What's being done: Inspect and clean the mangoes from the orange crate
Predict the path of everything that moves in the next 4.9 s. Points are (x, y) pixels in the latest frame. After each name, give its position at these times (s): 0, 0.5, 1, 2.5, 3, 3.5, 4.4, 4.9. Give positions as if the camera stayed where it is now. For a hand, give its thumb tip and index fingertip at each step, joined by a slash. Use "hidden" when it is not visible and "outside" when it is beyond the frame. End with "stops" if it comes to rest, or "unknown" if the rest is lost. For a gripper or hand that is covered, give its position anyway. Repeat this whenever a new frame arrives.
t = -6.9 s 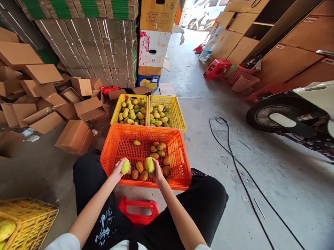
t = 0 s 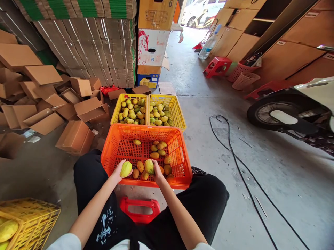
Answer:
greenish-yellow oval mango: (149, 167) (150, 167) (150, 168) hidden (152, 172) (156, 152) (163, 116) (163, 116)

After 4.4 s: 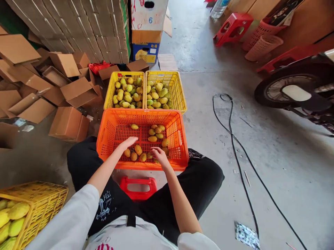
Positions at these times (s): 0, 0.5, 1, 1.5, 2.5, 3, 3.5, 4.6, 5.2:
small yellow mango: (154, 126) (154, 126) (154, 126) (154, 126) (154, 126) (154, 126) (158, 128) (131, 128) (126, 139)
orange-yellow mango: (138, 149) (138, 149) (138, 149) (142, 143) (141, 136) stops
right hand: (151, 150)/(150, 150) (158, 134)/(159, 133) (152, 144)/(149, 138) (148, 152)/(147, 146) (143, 151)/(145, 148) (147, 160)/(147, 156) (145, 151)/(146, 152) unknown

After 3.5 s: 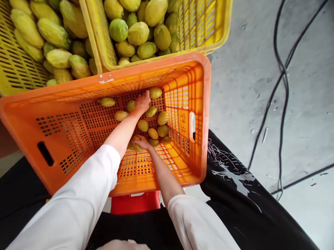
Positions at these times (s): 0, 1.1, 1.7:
small yellow mango: (143, 99) (44, 200) hidden
left hand: (147, 105)/(149, 95) (75, 154)/(74, 154) outside/(42, 241)

